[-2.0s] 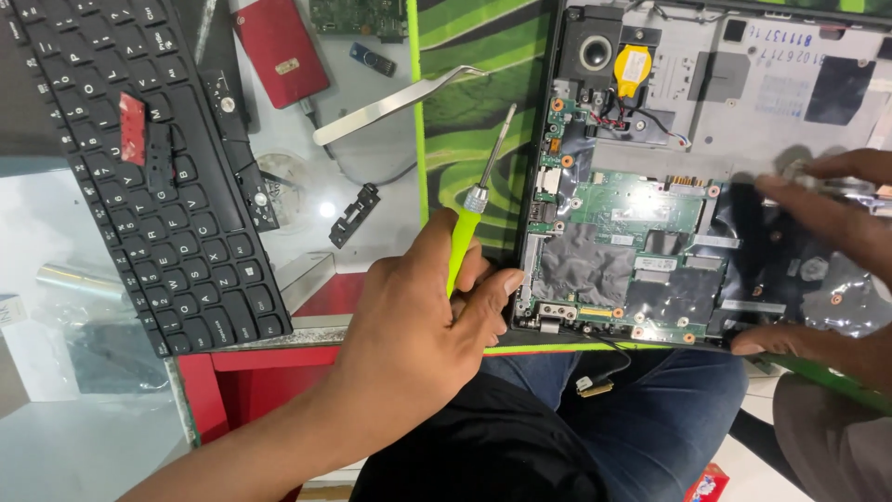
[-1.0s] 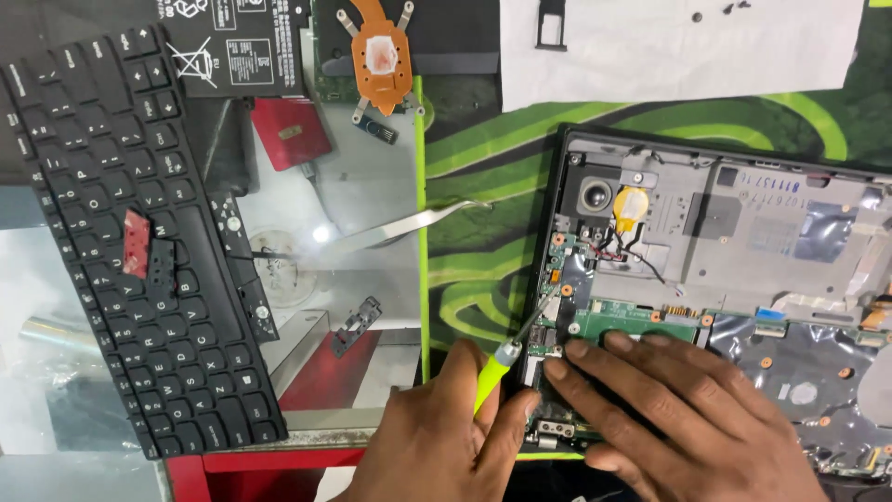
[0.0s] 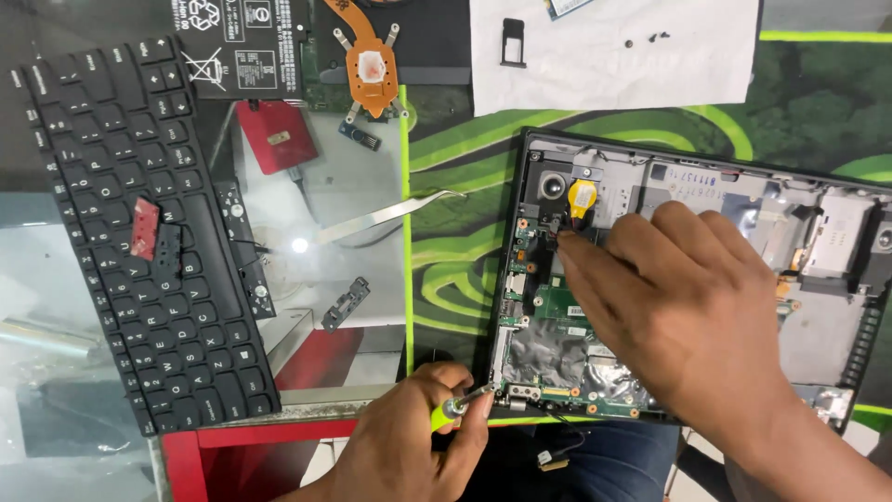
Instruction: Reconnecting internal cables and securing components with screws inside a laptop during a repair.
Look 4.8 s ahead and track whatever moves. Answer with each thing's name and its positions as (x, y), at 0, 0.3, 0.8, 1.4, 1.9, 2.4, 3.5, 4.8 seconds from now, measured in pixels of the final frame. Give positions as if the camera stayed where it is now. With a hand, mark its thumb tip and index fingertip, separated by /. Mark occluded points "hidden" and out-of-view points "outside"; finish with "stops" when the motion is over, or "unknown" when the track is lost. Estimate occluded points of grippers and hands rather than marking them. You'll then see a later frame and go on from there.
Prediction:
lime-green screwdriver: (454, 407) (455, 402) (420, 388) (421, 396) (658, 493) (799, 434) (880, 490) (858, 493)
left hand: (483, 403)/(462, 382) (484, 408)/(455, 386) (466, 400)/(448, 379) (493, 381)/(440, 421) (685, 498)/(657, 499) (780, 446)/(788, 457) (840, 456)/(850, 481) (828, 477)/(828, 484)
right hand: (564, 244)/(580, 254) (575, 222)/(603, 273) (666, 314)/(663, 287) outside/(774, 453) (812, 457)/(827, 454) (779, 431)/(826, 422) (783, 446)/(776, 419) (753, 442)/(759, 447)

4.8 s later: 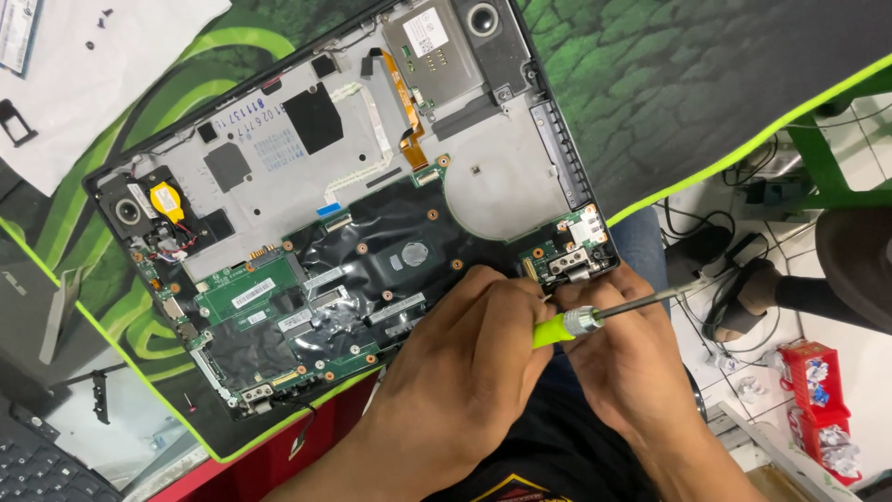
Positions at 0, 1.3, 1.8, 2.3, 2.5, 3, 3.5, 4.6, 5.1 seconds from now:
lime-green screwdriver: (578, 322) (426, 256) (440, 240) (469, 272) (499, 294) (517, 294) (507, 282) (467, 319) (482, 226)
thin black cable with connector: hidden (514, 304) (515, 304) (497, 316) (495, 319) (498, 319) (520, 296) (516, 295) (517, 273)
left hand: (543, 322)/(533, 333) (454, 309)/(401, 311) (455, 305)/(409, 301) (459, 321)/(436, 324) (462, 326)/(450, 335) (465, 311)/(469, 321) (486, 315)/(468, 321) (490, 333)/(469, 314) (502, 283)/(485, 266)
right hand: (572, 299)/(575, 303) (550, 284)/(549, 288) (555, 288)/(564, 305) (529, 317)/(561, 316) (542, 307)/(554, 321) (514, 304)/(543, 309) (528, 300)/(529, 292) (510, 312)/(517, 301) (538, 299)/(545, 302)

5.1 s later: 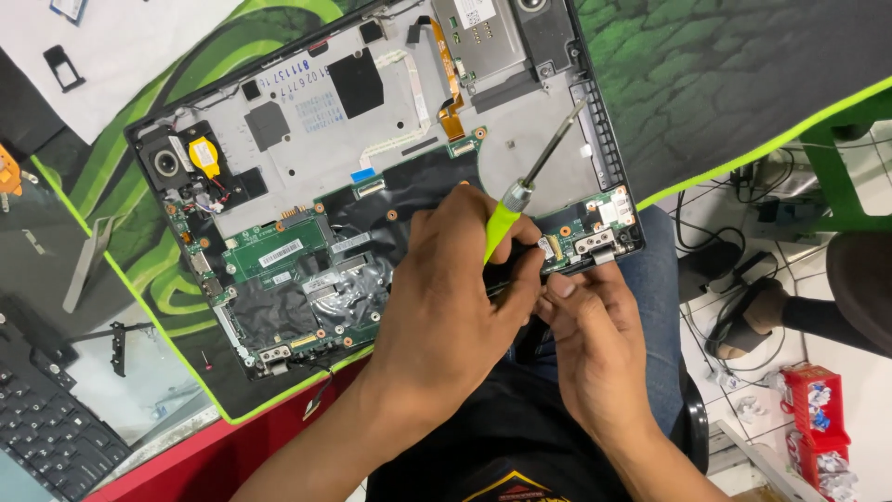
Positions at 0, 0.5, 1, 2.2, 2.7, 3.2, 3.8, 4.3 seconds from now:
lime-green screwdriver: (514, 199) (534, 239) (574, 273) (511, 220) (503, 226) (538, 225) (562, 213) (550, 231)
left hand: (529, 259)/(515, 238) (534, 263)/(520, 254) (547, 276)/(538, 286) (523, 261)/(500, 253) (528, 253)/(508, 262) (539, 273)/(515, 253) (543, 253)/(530, 247) (548, 265)/(531, 230)
right hand: (560, 282)/(566, 285) (550, 263)/(528, 251) (555, 266)/(554, 289) (571, 262)/(563, 283) (565, 257)/(546, 263) (572, 262)/(555, 279) (571, 254)/(563, 298) (569, 251)/(542, 270)

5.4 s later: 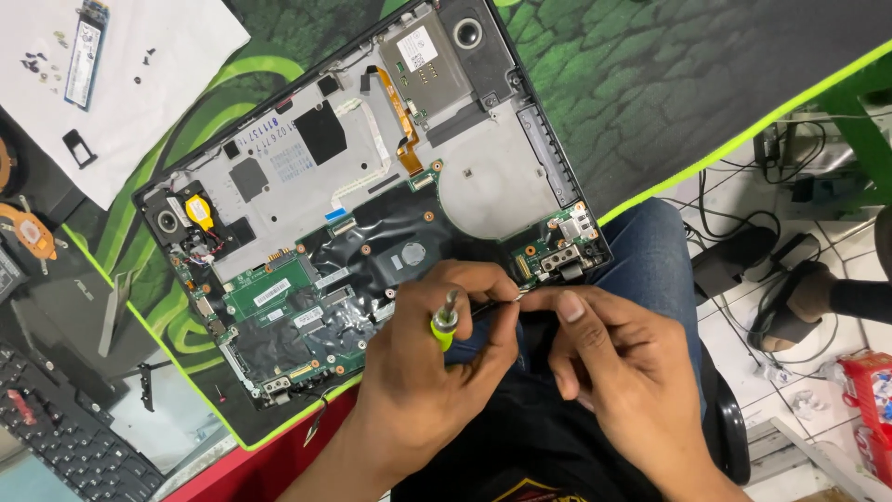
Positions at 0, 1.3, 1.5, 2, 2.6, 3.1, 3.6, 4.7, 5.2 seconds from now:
lime-green screwdriver: (445, 321) (474, 310) (468, 309) (485, 310) (461, 277) (485, 282) (479, 264) (554, 252) (347, 256)
thin black cable with connector: (519, 293) (511, 269) (509, 265) (513, 266) (517, 269) (516, 268) (525, 264) hidden hidden
left hand: (508, 309)/(474, 312) (510, 287)/(477, 302) (512, 279)/(473, 302) (511, 282)/(483, 309) (504, 277)/(493, 270) (511, 276)/(474, 293) (517, 274)/(484, 281) (516, 285)/(514, 305) (343, 299)/(331, 281)
right hand: (566, 294)/(517, 307) (528, 306)/(531, 284) (528, 311)/(527, 283) (542, 321)/(548, 283) (547, 292)/(608, 228) (541, 293)/(610, 228) (542, 278)/(611, 230) (599, 227)/(652, 201) (532, 227)/(616, 210)

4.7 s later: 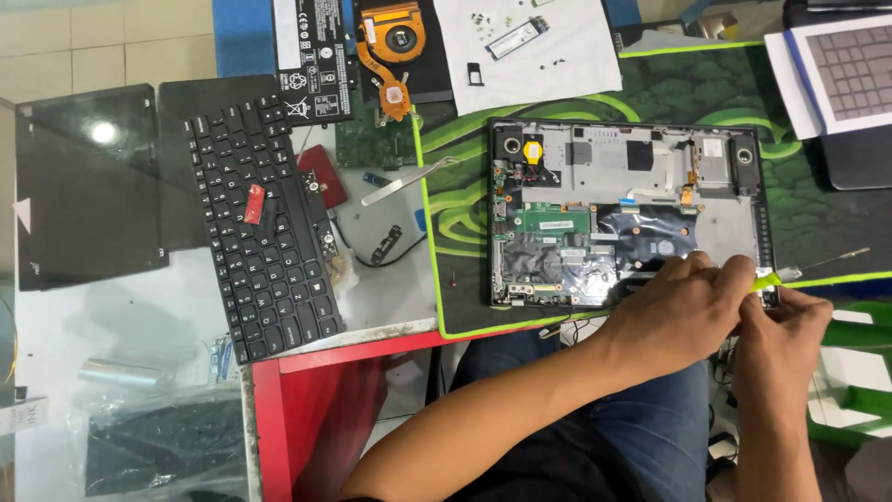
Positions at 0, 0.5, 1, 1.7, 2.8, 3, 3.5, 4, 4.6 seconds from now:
lime-green screwdriver: (785, 276) (676, 220) (575, 248) (572, 260) (572, 263) (572, 260) (571, 261) stops
left hand: (723, 297)/(728, 305) (636, 248)/(634, 234) (544, 255)/(534, 259) (569, 277)/(538, 266) (572, 278)/(536, 282) stops
right hand: (750, 296)/(782, 295) (724, 273)/(765, 290) (725, 263)/(756, 304) (696, 198)/(739, 161) (716, 199)/(744, 171) (813, 211)/(796, 199) (742, 298)/(744, 286) (703, 308)/(714, 287) (684, 315)/(701, 289)

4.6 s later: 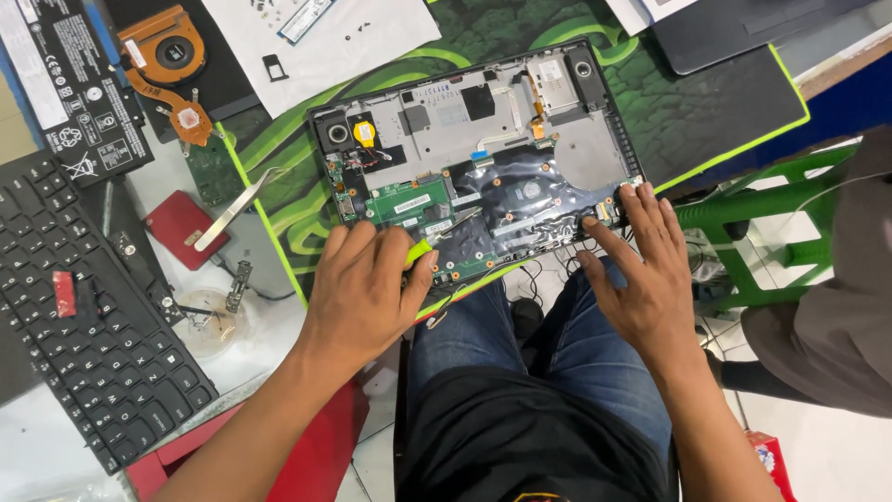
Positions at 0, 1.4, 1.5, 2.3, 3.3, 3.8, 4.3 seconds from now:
lime-green screwdriver: (431, 241) (442, 246) (441, 246) (452, 252) (447, 259) (449, 262) (444, 267)
right hand: (578, 248)/(583, 218) (460, 76)/(452, 64) (402, 54)/(396, 41) (339, 11)/(336, 4) (300, 8)/(319, 12) (300, 3)/(293, 16) unknown

